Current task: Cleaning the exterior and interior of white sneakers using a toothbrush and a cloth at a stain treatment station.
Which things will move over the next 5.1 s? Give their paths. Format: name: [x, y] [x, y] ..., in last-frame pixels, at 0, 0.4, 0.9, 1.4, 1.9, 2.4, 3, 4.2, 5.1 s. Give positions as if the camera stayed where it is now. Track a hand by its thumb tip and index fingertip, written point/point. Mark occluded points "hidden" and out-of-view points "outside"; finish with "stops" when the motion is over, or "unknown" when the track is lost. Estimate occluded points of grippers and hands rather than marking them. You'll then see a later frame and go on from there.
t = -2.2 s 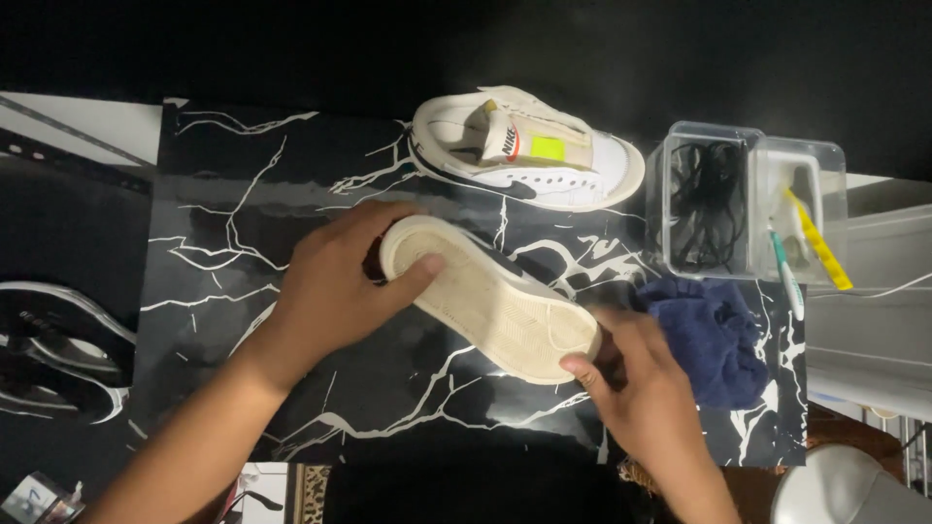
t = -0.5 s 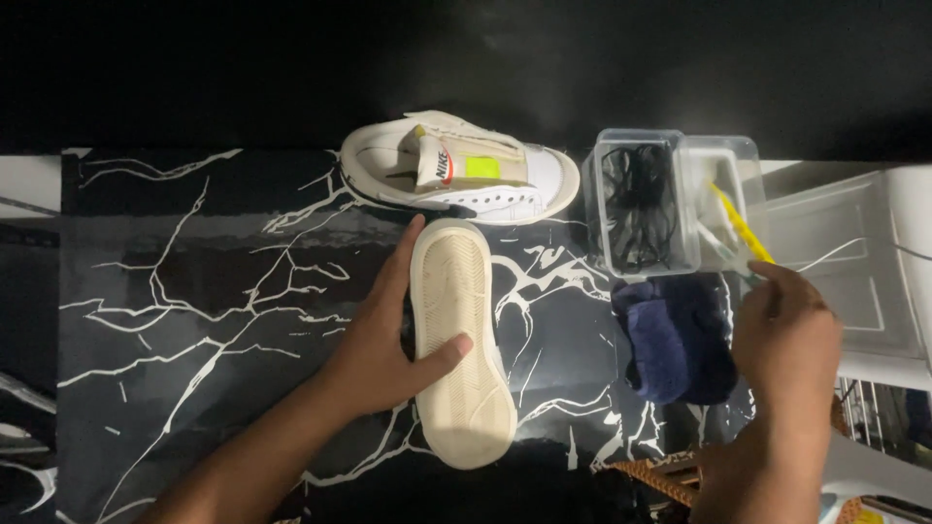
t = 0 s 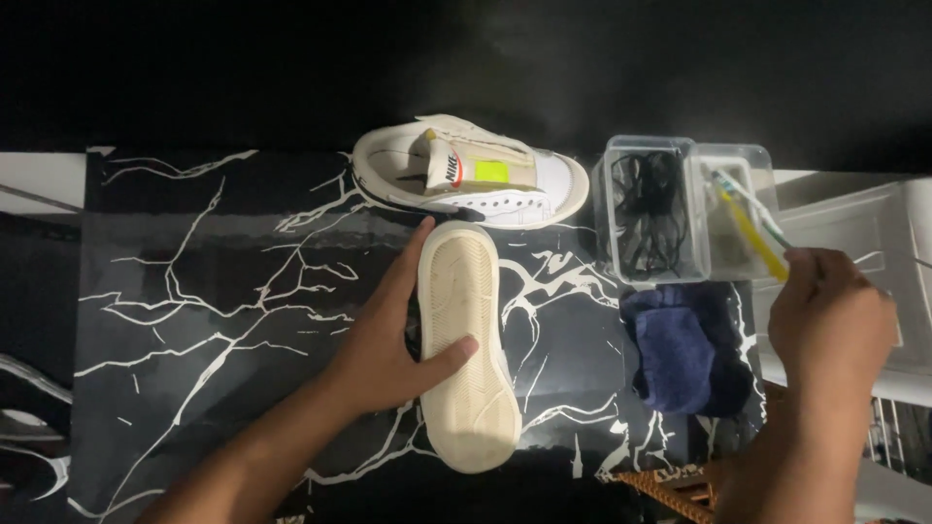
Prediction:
white and green toothbrush: [760, 215] [780, 263] [759, 285] [761, 283] [762, 297] [701, 214] [684, 187] [682, 168] [692, 178]
left hand: [470, 342]/[423, 222] [470, 339]/[420, 218] [467, 333]/[451, 246] [465, 337]/[441, 242] [469, 334]/[440, 235] [470, 337]/[442, 235] [470, 337]/[408, 241] [468, 329]/[440, 233] [469, 331]/[439, 231]
right hand: [809, 260]/[798, 259] [791, 319]/[801, 318] [779, 340]/[773, 335] [774, 342]/[776, 342] [789, 353]/[779, 351] [746, 240]/[738, 253] [726, 212]/[728, 218] [728, 185]/[727, 197] [745, 193]/[738, 206]

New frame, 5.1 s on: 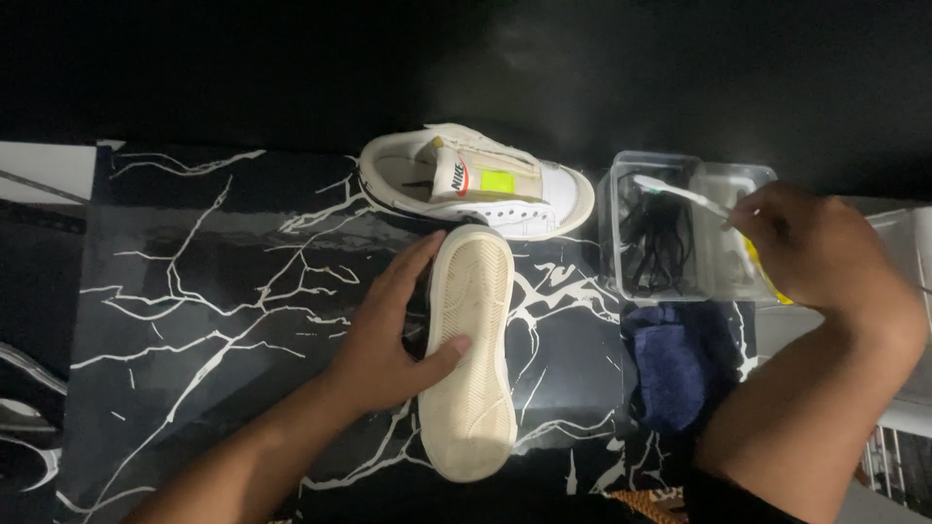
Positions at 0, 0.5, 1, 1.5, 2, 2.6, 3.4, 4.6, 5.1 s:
white and green toothbrush: [695, 198] [701, 204] [702, 219] [713, 217] [741, 185] [700, 208] [565, 260] [566, 263] [755, 199]
right hand: [748, 216]/[741, 229] [762, 220]/[748, 234] [766, 225]/[753, 228] [763, 225]/[762, 223] [786, 213]/[774, 219] [742, 226]/[733, 229] [608, 270]/[604, 263] [597, 275]/[594, 274] [795, 228]/[783, 231]

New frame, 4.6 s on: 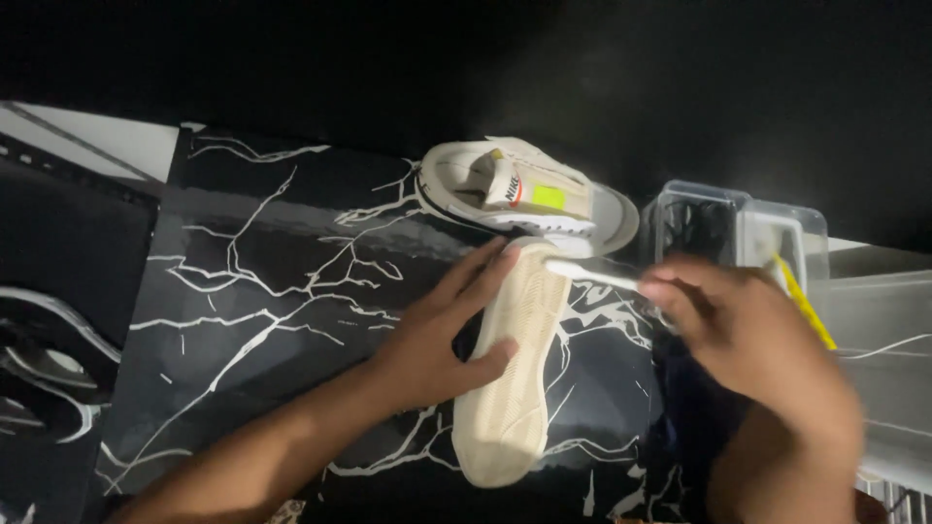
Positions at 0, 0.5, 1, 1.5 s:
white and green toothbrush: [612, 279] [804, 237] [804, 267] [815, 268]
right hand: [643, 294]/[638, 294] [845, 269]/[831, 272] [849, 293]/[838, 311] [872, 293]/[848, 311]

